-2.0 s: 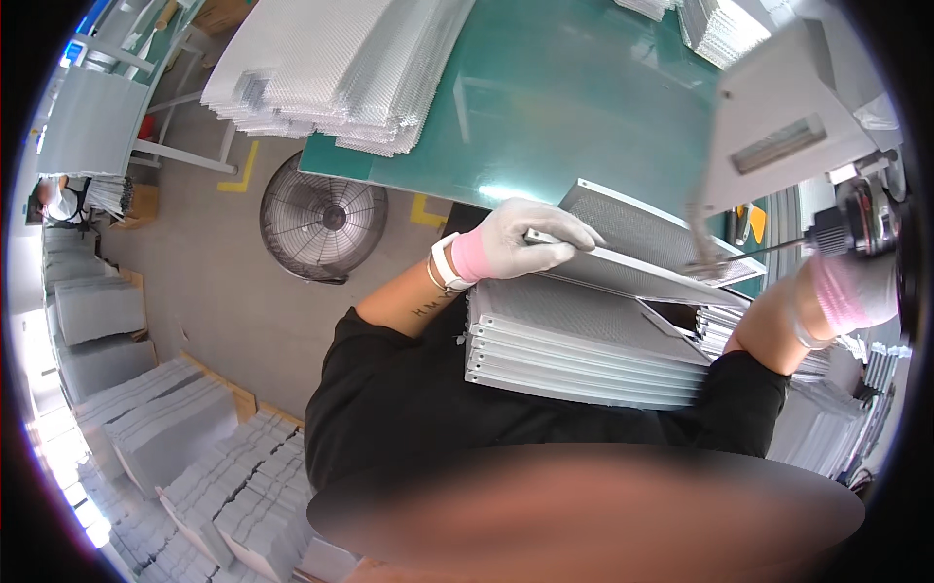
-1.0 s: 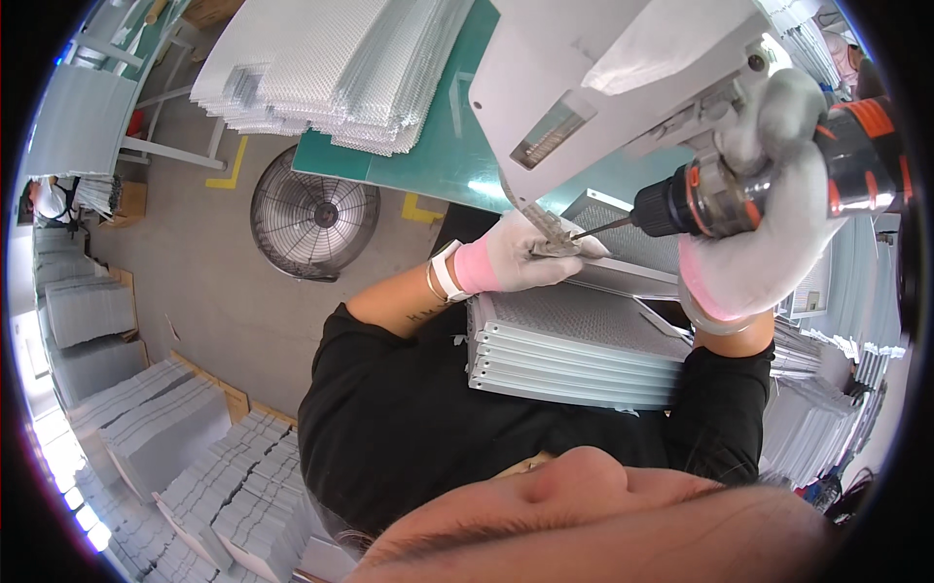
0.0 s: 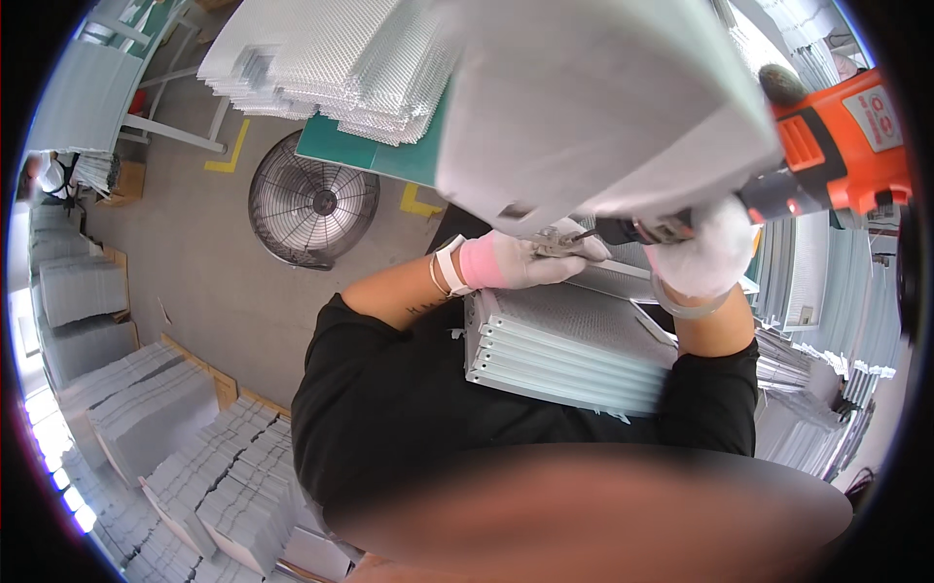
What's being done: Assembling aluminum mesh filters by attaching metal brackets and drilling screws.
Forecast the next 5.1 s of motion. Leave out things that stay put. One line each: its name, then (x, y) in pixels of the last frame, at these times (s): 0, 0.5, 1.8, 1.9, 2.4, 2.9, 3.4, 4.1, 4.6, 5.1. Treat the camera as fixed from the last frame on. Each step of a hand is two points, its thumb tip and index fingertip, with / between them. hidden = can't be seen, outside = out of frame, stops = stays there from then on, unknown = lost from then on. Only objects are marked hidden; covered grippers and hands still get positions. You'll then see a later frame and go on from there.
orange power drill with screw feeder: (759, 182) (771, 194) (868, 166) (873, 165) (870, 217) (878, 235) (775, 176) (717, 171) (815, 160) (881, 168)
aluminum-framed mesh filter: (628, 281) (624, 283) (618, 291) (619, 291) (614, 295) (623, 276) (625, 282) (604, 280) (617, 283) (614, 265)
aluminum-framed mesh filter: (569, 315) (569, 315) (569, 315) (569, 315) (569, 315) (569, 315) (569, 315) (569, 315) (569, 315) (597, 322)
left hand: (576, 270)/(598, 256) (576, 267)/(597, 257) (517, 255)/(526, 247) (538, 269)/(527, 247) (513, 253)/(499, 242) (551, 248)/(567, 239) (558, 262)/(575, 249) (557, 261)/(568, 252) (551, 253)/(560, 222) (484, 307)/(519, 298)
right hand: (632, 206)/(661, 194) (672, 181)/(688, 163) unknown

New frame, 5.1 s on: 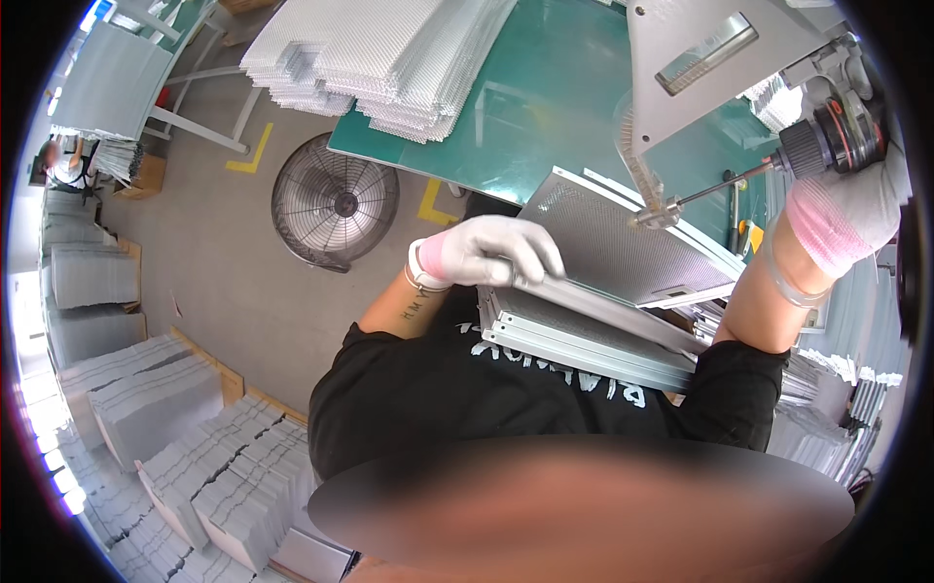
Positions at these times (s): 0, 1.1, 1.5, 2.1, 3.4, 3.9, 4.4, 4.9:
orange power drill with screw feeder: (854, 134) (749, 157) (748, 179) (753, 164) (811, 136) (878, 233) (860, 232) (754, 140)
aluminum-framed mesh filter: (606, 309) (612, 285) (609, 282) (609, 287) (632, 264) (626, 237) stops
aluminum-framed mesh filter: (581, 334) (581, 334) (581, 334) (581, 334) (612, 287) (631, 292) (618, 284) (619, 280)
left hand: (501, 287)/(533, 281) (515, 252)/(548, 238) (518, 250)/(546, 238) (518, 260)/(547, 239) (530, 282)/(553, 222) (530, 257)/(533, 245) (539, 248)/(550, 234) (549, 259)/(556, 237)

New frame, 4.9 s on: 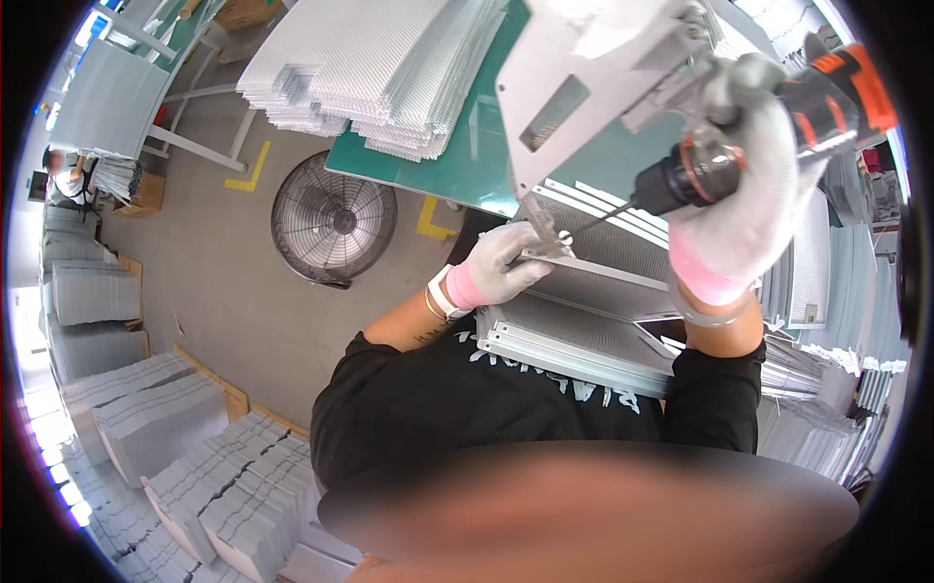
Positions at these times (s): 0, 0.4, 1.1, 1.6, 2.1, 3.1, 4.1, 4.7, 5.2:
orange power drill with screw feeder: (737, 149) (691, 154) (678, 163) (667, 172) (659, 164) (831, 130) (845, 204) (723, 133) (721, 132)
aluminum-framed mesh filter: (613, 290) (597, 286) (586, 286) (584, 288) (590, 293) (628, 252) stops
aluminum-framed mesh filter: (578, 326) (578, 326) (578, 326) (578, 326) (578, 326) (620, 321) (615, 308) (607, 298) (607, 297)
left hand: (545, 271)/(551, 249) (548, 274)/(559, 248) (543, 272)/(553, 243) (550, 279)/(555, 260) (548, 283)/(556, 258) (511, 292)/(531, 288) (532, 270)/(545, 257) (539, 272)/(554, 249) (538, 271)/(556, 255)
right hand: (744, 100)/(739, 85) (628, 147)/(648, 88) (605, 165)/(671, 53) (599, 184)/(662, 53) (599, 187)/(654, 54) (823, 97)/(844, 66) (876, 187)/(862, 141) (723, 92)/(714, 72) (700, 98)/(697, 75)

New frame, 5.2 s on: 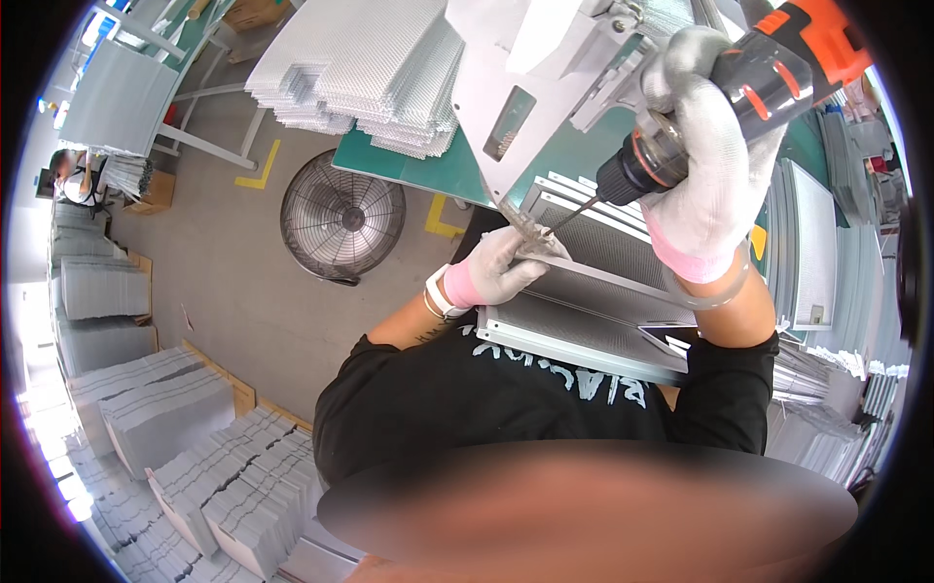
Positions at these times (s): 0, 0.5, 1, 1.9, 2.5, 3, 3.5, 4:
orange power drill with screw feeder: (708, 120) (648, 144) (632, 147) (870, 287) (851, 312) (821, 237) (791, 213) (790, 195)
aluminum-framed mesh filter: (606, 291) (601, 294) (594, 295) (609, 290) (601, 257) stops
aluminum-framed mesh filter: (581, 329) (581, 329) (581, 329) (581, 329) (610, 322) (612, 300) (591, 295) (588, 294)
aluminum-framed mesh filter: (578, 359) (578, 359) (578, 359) (578, 359) (597, 337) (607, 311) (573, 310) (560, 306)
left hand: (539, 266)/(558, 251) (547, 273)/(558, 258) (548, 273)/(557, 251) (502, 277)/(520, 228) (485, 306)/(513, 303) (493, 272)/(518, 271) (504, 281)/(525, 270) (497, 272)/(536, 283)
right hand: (685, 86)/(682, 64) (575, 156)/(597, 54) (565, 164)/(599, 54) unknown

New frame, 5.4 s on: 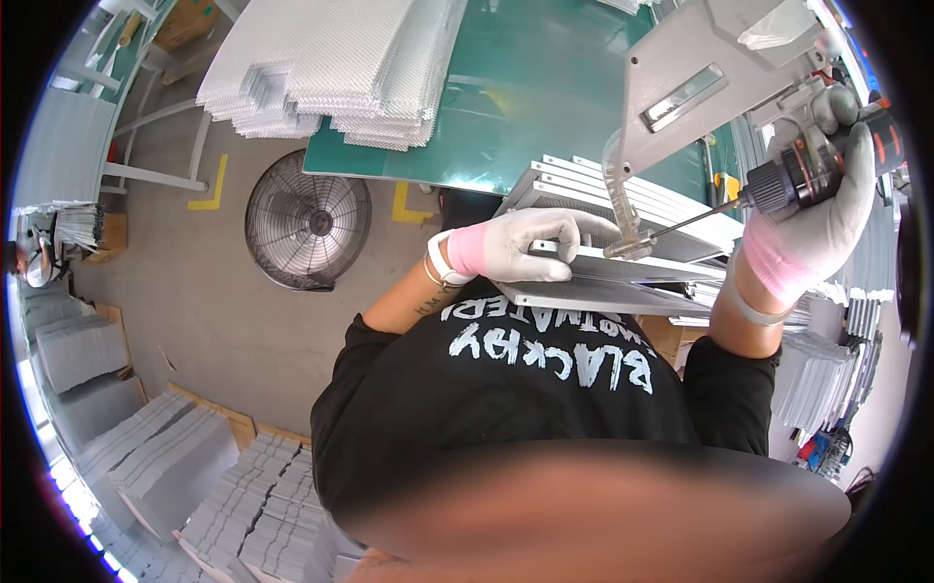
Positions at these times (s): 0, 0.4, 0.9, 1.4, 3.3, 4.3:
orange power drill with screw feeder: (817, 168) (840, 174) (841, 183) (743, 167) (869, 153) (819, 76)
aluminum-framed mesh filter: (628, 268) (615, 271) (624, 271) (617, 266) (631, 248) (633, 262)
left hand: (563, 276)/(558, 264) (530, 260)/(529, 254) (564, 276)/(585, 267) (564, 261)/(580, 253) (529, 220)/(537, 204) (525, 222)/(524, 214)
right hand: (859, 141)/(836, 101) (874, 164)/(863, 128) (879, 175)/(861, 129) (764, 160)/(781, 107) unknown

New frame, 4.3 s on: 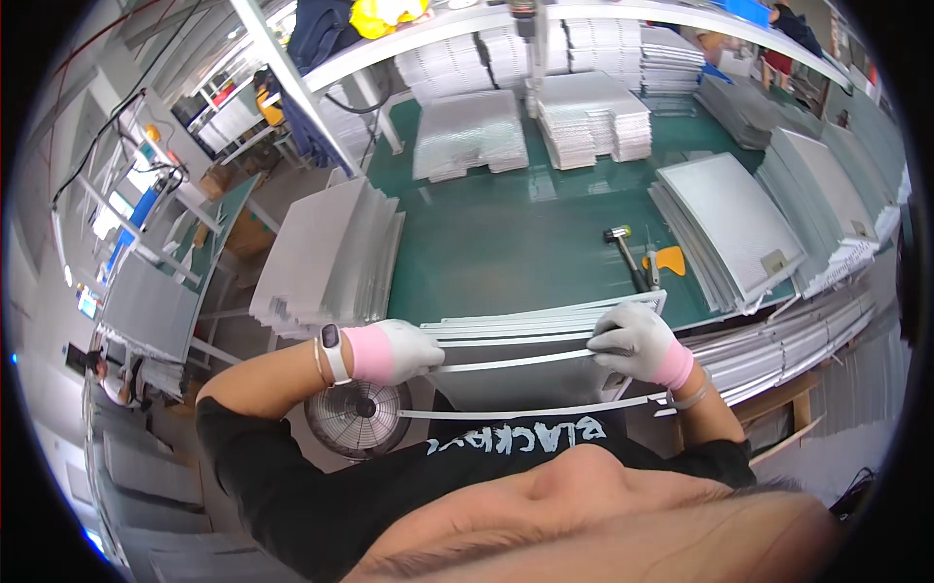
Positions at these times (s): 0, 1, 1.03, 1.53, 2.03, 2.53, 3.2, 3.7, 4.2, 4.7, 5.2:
aluminum-framed mesh filter: (518, 379) (540, 357) (540, 356) (529, 365) (532, 384) (532, 389) (386, 358) (454, 180) (466, 196) (458, 186) (453, 181)
aluminum-framed mesh filter: (525, 412) (525, 412) (536, 379) (539, 389) (539, 400) (539, 404) (464, 337) (469, 194) (480, 196) (471, 183) (466, 185)
left hand: (423, 371)/(426, 367) (416, 307)/(429, 301) (406, 318)/(421, 308) (449, 401)/(415, 357) (412, 383)/(452, 369) (424, 390)/(453, 381) (202, 376)/(212, 347) (409, 284)/(414, 236) (534, 285)/(522, 252) (546, 250)/(542, 212) (527, 262)/(516, 219)
right hand: (602, 361)/(600, 349) (673, 318)/(659, 320) (679, 319)/(662, 318) (664, 360)/(651, 319) (665, 358)/(656, 326) (659, 360)/(651, 335) (793, 191)/(756, 191) (501, 67)/(497, 72) (433, 129)/(435, 132) (560, 233)/(535, 187) (543, 260)/(532, 209)

